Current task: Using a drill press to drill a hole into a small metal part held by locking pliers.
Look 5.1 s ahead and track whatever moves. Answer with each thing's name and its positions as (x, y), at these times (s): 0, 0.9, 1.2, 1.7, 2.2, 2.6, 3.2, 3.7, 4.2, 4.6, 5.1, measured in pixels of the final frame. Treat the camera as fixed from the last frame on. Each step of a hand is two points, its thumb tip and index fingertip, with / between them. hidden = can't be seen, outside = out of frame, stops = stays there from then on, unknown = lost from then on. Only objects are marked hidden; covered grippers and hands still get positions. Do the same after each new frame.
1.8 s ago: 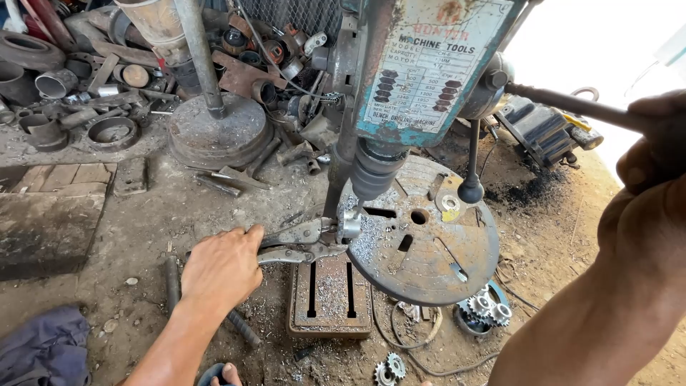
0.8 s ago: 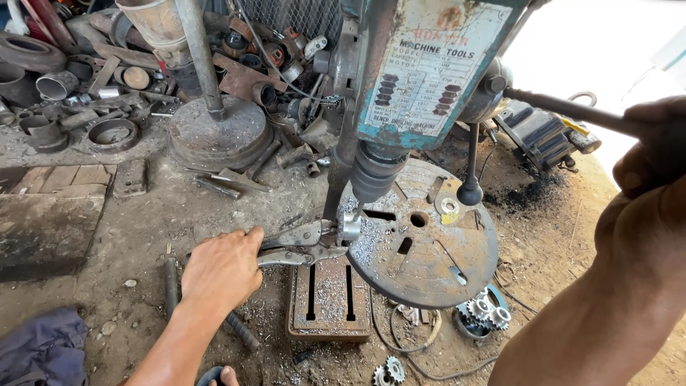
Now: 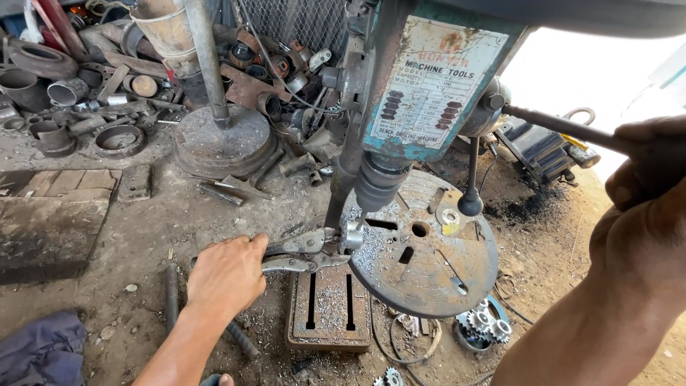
left hand: (251, 268)/(252, 252) (252, 270)/(254, 249) (252, 272)/(254, 248) (249, 269)/(255, 245) (249, 267)/(256, 243) (252, 268)/(258, 239) (247, 265)/(255, 245) stops
right hand: outside/(638, 137) (681, 149)/(636, 137) outside/(634, 136) (679, 158)/(635, 139) (676, 156)/(635, 140) (684, 157)/(638, 139) (677, 156)/(635, 142) (672, 161)/(635, 140) (670, 163)/(633, 143) (677, 164)/(634, 142) (682, 160)/(636, 142)

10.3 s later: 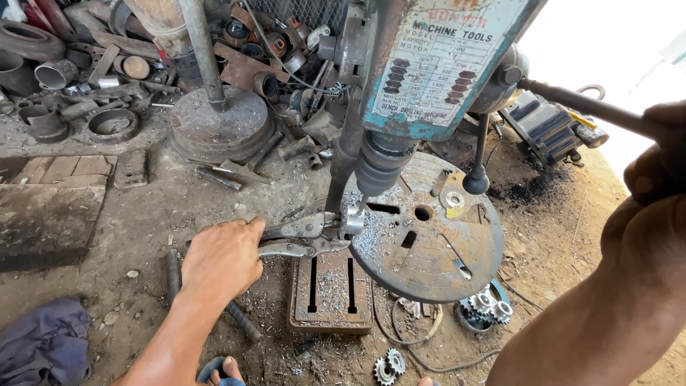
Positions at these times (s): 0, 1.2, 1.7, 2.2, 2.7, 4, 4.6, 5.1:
left hand: (245, 251)/(250, 238) (244, 248)/(251, 236) (242, 249)/(251, 237) (244, 251)/(250, 239) (247, 251)/(252, 236) (249, 256)/(253, 239) (251, 258)/(253, 238) (255, 263)/(252, 247)
right hand: outside/(655, 123) outside/(662, 121) outside/(668, 124) outside/(657, 123) outside/(663, 121) outside/(655, 125) outside/(656, 124) (685, 143)/(652, 115)

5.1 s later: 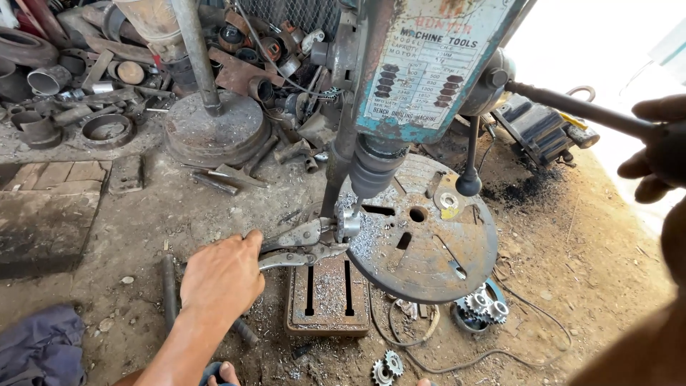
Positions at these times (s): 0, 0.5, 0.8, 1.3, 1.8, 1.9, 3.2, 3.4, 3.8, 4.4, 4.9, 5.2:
drill press feed lever: (590, 110) (573, 105) (573, 108) (559, 106) stops
right hand: (671, 143)/(638, 116) (611, 133)/(585, 113) (574, 121)/(577, 132) (582, 116)/(545, 89) (577, 113)/(541, 92) (580, 112)/(541, 89) (576, 117)/(543, 91) (577, 118)/(544, 91) (578, 119)/(543, 93) stops

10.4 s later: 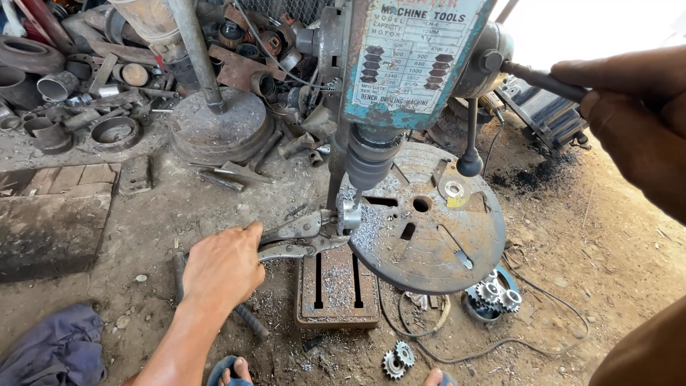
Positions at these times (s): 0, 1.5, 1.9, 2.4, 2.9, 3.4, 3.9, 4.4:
right hand: (587, 101)/(559, 70) (588, 102)/(560, 70) (588, 104)/(557, 73) (584, 98)/(551, 71) (585, 98)/(546, 77) (584, 100)/(549, 73) stops

